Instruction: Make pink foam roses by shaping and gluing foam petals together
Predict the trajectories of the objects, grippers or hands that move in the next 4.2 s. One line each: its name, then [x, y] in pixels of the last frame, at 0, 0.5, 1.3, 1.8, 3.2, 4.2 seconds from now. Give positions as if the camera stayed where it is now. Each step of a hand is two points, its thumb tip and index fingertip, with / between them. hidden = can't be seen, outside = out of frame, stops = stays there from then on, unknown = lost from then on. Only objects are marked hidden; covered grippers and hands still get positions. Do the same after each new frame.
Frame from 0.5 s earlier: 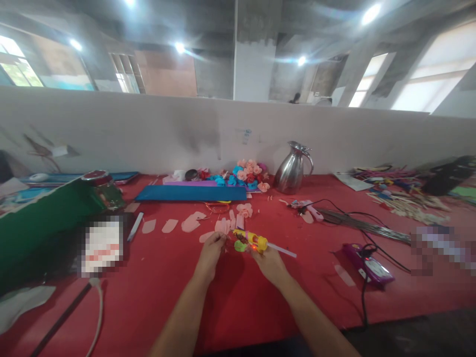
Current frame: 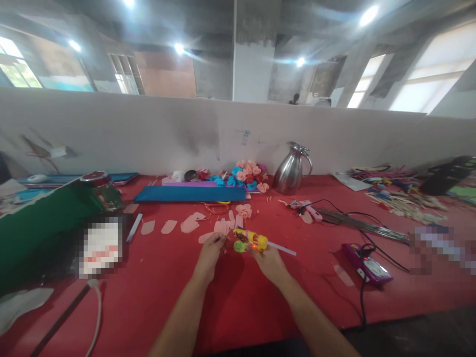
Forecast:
yellow hot glue gun: [255, 240] [285, 223] stops
left hand: [228, 236]/[226, 242] [227, 235]/[225, 241] [235, 238]/[230, 242] [236, 238]/[232, 243] [227, 234]/[222, 236] [225, 233]/[218, 235]
right hand: [247, 245]/[245, 246] [286, 231]/[287, 222] [239, 225]/[236, 232] [244, 226]/[242, 231] [236, 233]/[236, 235] [232, 241]/[229, 241]

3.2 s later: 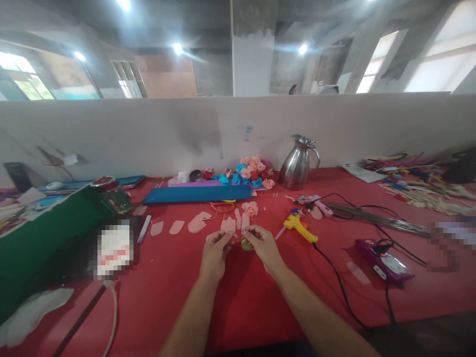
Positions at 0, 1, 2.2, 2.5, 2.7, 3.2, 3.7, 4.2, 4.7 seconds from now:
right hand: [243, 232]/[243, 233] [239, 240]/[236, 240] [242, 239]/[237, 240] [242, 240]/[237, 239] [242, 239]/[237, 239] [241, 240]/[236, 241] [240, 241]/[236, 241] [242, 239]/[237, 237] [241, 238]/[238, 238]

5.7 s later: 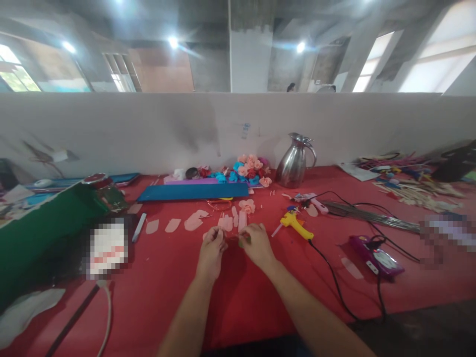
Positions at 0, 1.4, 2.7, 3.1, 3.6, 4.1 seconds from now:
small pink foam petal piece: [222, 230] [238, 235] [236, 231] stops
left hand: [226, 229]/[224, 233] [238, 235]/[237, 237] [235, 232]/[235, 233] [238, 234]/[237, 236] [237, 235]/[235, 238] [239, 235]/[236, 234]

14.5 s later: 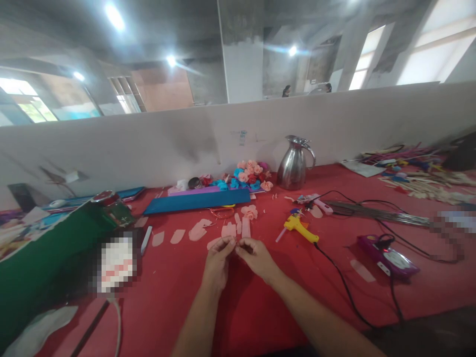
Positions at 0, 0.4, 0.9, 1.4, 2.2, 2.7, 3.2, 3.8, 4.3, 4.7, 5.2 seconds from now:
yellow hot glue gun: [295, 223] [295, 223] [295, 223] [295, 223] [295, 223] [294, 223] [295, 213] [261, 239] stops
small pink foam petal piece: [237, 244] [237, 243] [236, 241] [238, 238] [212, 228] [224, 235] [230, 243] [233, 243] stops
left hand: [237, 241]/[235, 240] [238, 242]/[238, 241] [236, 240]/[237, 240] [238, 241]/[238, 241] [221, 236]/[218, 240] [226, 237]/[224, 238] [232, 241]/[229, 242] [236, 241]/[232, 245] stops
right hand: [236, 247]/[237, 253] [234, 246]/[236, 254] [236, 244]/[236, 251] [240, 239]/[238, 239] [251, 232]/[248, 231] [297, 234]/[298, 225] [285, 220]/[286, 216] [258, 244]/[257, 249] [257, 245]/[255, 245] [256, 245]/[255, 247] [257, 244]/[257, 249]

